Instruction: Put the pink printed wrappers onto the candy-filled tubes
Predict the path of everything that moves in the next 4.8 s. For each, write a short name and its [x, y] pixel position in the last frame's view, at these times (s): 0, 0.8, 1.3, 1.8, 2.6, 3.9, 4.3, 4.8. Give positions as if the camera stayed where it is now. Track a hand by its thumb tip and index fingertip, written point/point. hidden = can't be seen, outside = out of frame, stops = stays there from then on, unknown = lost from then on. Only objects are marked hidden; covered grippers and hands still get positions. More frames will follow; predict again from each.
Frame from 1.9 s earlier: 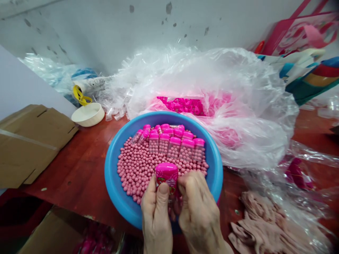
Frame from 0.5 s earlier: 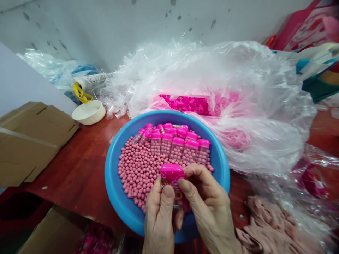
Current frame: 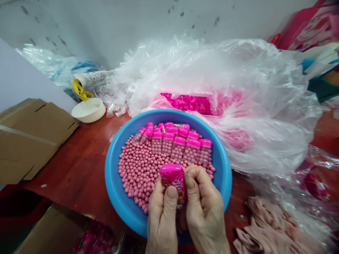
clear candy tube with pink cap: [173, 182] [166, 177] [166, 177] [174, 180] [166, 185] [168, 186] [167, 183] [174, 188]
pink printed wrapper sleeve: [174, 185] [169, 178] [166, 178] [175, 182] [167, 188] [169, 188] [171, 187] [174, 193]
left hand: [170, 185]/[163, 175] [159, 175]/[160, 173] [159, 174]/[167, 171] [162, 175]/[171, 179] [161, 172]/[173, 173] [167, 177]/[178, 182] [171, 181]/[171, 176] [187, 190]/[182, 180]
right hand: [187, 175]/[183, 189] [174, 191]/[177, 184] [176, 189]/[166, 190] [190, 194]/[181, 203] [178, 203]/[167, 199] [179, 204]/[186, 190] [184, 208]/[180, 189] [199, 196]/[193, 172]

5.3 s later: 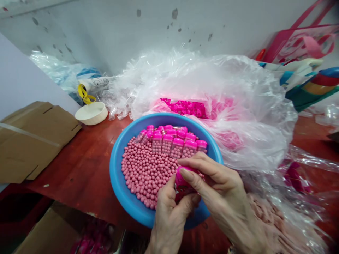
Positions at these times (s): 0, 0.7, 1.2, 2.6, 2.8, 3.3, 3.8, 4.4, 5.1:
clear candy tube with pink cap: [184, 182] [190, 157] [189, 154] [190, 172] stops
pink printed wrapper sleeve: [183, 186] [185, 186] [181, 186] [172, 182] [175, 191] [180, 193] [185, 224] [173, 191] [172, 189]
left hand: [202, 190]/[201, 173] [198, 189]/[190, 195] [189, 180]/[190, 192] [179, 178]/[179, 170] [177, 175]/[186, 181] [178, 176]/[188, 176] [183, 189]/[182, 200] [165, 177]/[163, 178] [165, 174]/[162, 174]
right hand: [185, 170]/[178, 167] [188, 142]/[184, 142] [193, 136]/[190, 137] [183, 166]/[176, 162] [180, 173]/[179, 176] [182, 192]/[185, 198] [193, 198]/[195, 214] [217, 175]/[201, 181] [187, 187]/[177, 184]

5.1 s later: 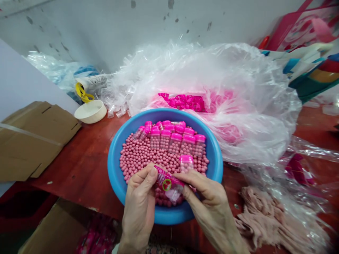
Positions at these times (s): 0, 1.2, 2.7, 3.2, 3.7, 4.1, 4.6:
clear candy tube with pink cap: [186, 165] [182, 176] [180, 176] [175, 180] [170, 184] [167, 183] [170, 186]
pink printed wrapper sleeve: [168, 183] [154, 170] [156, 170] [155, 170] [154, 162] stops
left hand: [160, 168]/[157, 169] [143, 161]/[143, 161] [150, 163]/[145, 163] [153, 166]/[143, 160] [158, 165]/[157, 161] [160, 167]/[162, 172] [158, 164]/[160, 172]
right hand: [183, 181]/[173, 179] [188, 176]/[185, 169] [182, 181]/[184, 172] unknown

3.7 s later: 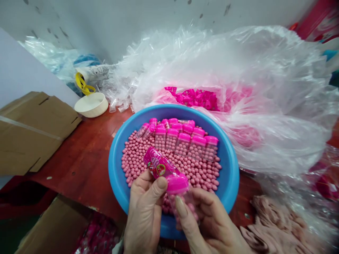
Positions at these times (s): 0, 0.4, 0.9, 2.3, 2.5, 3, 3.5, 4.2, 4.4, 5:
clear candy tube with pink cap: [181, 197] [177, 195] [181, 200] [184, 188] [187, 191] [187, 197] [185, 192] [183, 193] [182, 194] [183, 196]
pink printed wrapper sleeve: [161, 168] [158, 167] [158, 168] [175, 163] [176, 164] [177, 167] [177, 165] [173, 168] [171, 170] [167, 173]
left hand: [167, 173]/[165, 166] [169, 175]/[170, 181] [166, 172]/[168, 181] [169, 174]/[171, 172] [168, 176]/[172, 174] [180, 195]/[170, 183] [180, 188]/[171, 181] [164, 182]/[168, 194] [161, 182]/[167, 196] [162, 186]/[165, 199]
right hand: [177, 202]/[182, 194] [172, 201]/[176, 193] [185, 204]/[184, 187] [189, 192]/[191, 174] [192, 192]/[195, 171] [194, 198]/[196, 176] [186, 198]/[198, 177] [185, 200]/[192, 181] [185, 202]/[192, 183] [189, 198]/[193, 187]

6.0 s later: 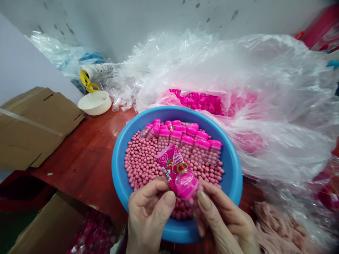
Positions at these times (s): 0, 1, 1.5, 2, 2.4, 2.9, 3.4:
clear candy tube with pink cap: [192, 198] [187, 200] [203, 195] [221, 190] [229, 186] [213, 178] [194, 202]
pink printed wrapper sleeve: [176, 169] [170, 176] [175, 160] [176, 175] [178, 176] [187, 197] [184, 211]
left hand: [173, 188]/[175, 192] [163, 184]/[165, 202] [159, 186]/[167, 180] [151, 166]/[158, 164] [179, 175]/[180, 165] [180, 181]/[175, 188] [182, 204]/[189, 220]
right hand: [197, 194]/[191, 184] [180, 208]/[188, 182] unknown

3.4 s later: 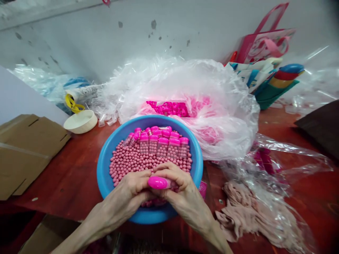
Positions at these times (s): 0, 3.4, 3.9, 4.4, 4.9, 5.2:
clear candy tube with pink cap: [161, 185] hidden hidden [159, 182] [157, 180] [163, 178]
pink printed wrapper sleeve: [154, 193] [150, 162] [156, 159] [150, 159] [149, 158] [145, 156]
left hand: [155, 190]/[161, 201] [148, 155]/[162, 154] [153, 161]/[171, 167] [158, 165]/[167, 162] [151, 155]/[167, 159] [155, 157]/[168, 168]

